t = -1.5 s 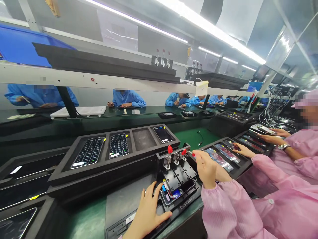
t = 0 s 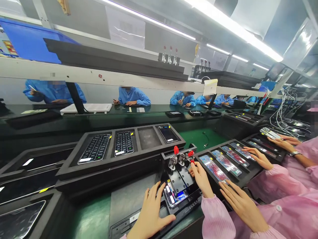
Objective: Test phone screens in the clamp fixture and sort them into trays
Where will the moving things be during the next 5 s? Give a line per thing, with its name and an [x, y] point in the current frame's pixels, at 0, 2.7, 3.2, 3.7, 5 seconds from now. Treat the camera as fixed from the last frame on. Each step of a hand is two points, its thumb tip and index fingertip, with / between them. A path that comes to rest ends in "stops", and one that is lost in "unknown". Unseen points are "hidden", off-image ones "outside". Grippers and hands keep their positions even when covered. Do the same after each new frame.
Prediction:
smartphone with yellow tag: [177, 193] [137, 219] [127, 224] [123, 227] [147, 140]
black sliding phone holder: [176, 200] [140, 224] [140, 211] stops
red-handled clamp lever: [192, 162] [201, 153] stops
left hand: [172, 217]/[165, 185] [114, 229]/[108, 203] [106, 229]/[104, 208] outside/[95, 213] unknown
right hand: [234, 199]/[221, 189] [156, 216]/[153, 195] unknown

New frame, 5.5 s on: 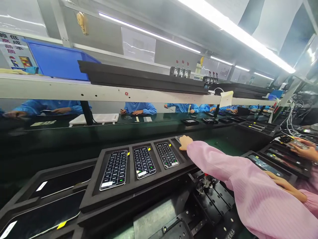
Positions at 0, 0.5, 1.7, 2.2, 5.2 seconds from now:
smartphone with yellow tag: [181, 141] [169, 214] outside outside [196, 236]
black sliding phone holder: [171, 232] [171, 232] [171, 232] outside outside
red-handled clamp lever: [207, 170] [207, 170] [207, 170] [205, 170] [205, 193]
right hand: [179, 145]/[181, 143] [193, 209]/[185, 211] [215, 233]/[209, 225] [210, 175]/[204, 166] unknown

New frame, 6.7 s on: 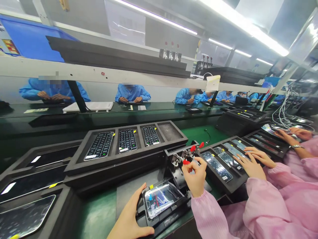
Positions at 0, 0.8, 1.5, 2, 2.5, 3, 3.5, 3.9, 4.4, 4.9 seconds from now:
smartphone with yellow tag: [163, 198] [170, 193] [168, 193] [168, 193] [168, 193] [168, 193] [168, 193] [179, 190] stops
black sliding phone holder: [163, 205] [170, 200] [168, 199] [168, 199] [168, 199] [168, 199] [168, 199] [178, 197] stops
red-handled clamp lever: [202, 145] [202, 145] [202, 145] [202, 145] [202, 145] [202, 145] [202, 145] [204, 143] [196, 157] [195, 157]
red-handled clamp lever: [193, 149] [187, 162] [187, 163] [187, 163] [187, 162] [187, 162] [187, 162] [194, 150] stops
red-handled clamp lever: [186, 162] [180, 146] stops
left hand: [150, 226]/[144, 185] [163, 217]/[163, 188] [161, 219]/[158, 183] stops
right hand: [185, 162]/[190, 163] [189, 172]/[188, 161] [184, 163]/[188, 167] [184, 163]/[188, 168] [184, 163]/[188, 168] [185, 162]/[187, 166] [186, 162]/[190, 170] [201, 145]/[201, 140] [198, 167]/[196, 158] [195, 160]/[193, 162]

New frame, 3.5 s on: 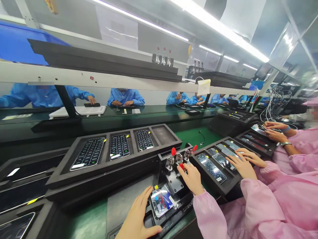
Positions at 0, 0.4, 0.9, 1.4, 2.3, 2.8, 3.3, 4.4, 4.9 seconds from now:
smartphone with yellow tag: [163, 200] [173, 197] [175, 196] [175, 196] [175, 196] [175, 196] [175, 196] [175, 196] [139, 218]
black sliding phone holder: [163, 208] [173, 204] [174, 202] [174, 202] [174, 202] [174, 202] [174, 202] [174, 202] [140, 226]
red-handled clamp lever: [195, 148] [195, 147] [189, 161] [189, 161] [190, 162] [189, 161] [189, 161] [196, 151] [196, 151]
red-handled clamp lever: [182, 167] [187, 154] stops
left hand: [157, 226]/[152, 189] [170, 220]/[163, 185] [170, 215]/[167, 188] [168, 213]/[164, 183] [169, 214]/[164, 183] stops
right hand: [180, 167]/[184, 175] [194, 148]/[194, 144] [192, 171]/[190, 162] [189, 164]/[188, 166] [188, 162]/[188, 168] [188, 163]/[188, 168] [188, 163]/[189, 168] [196, 161]/[199, 172] [164, 222]/[164, 217]

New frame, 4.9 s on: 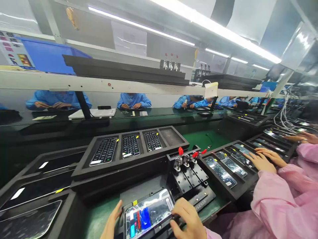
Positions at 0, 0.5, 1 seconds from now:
smartphone with yellow tag: [150, 214] [136, 224] [137, 223]
black sliding phone holder: [150, 221] [135, 232] [135, 232]
right hand: [174, 219]/[173, 214] [160, 199]/[157, 198] [160, 206]/[150, 192]

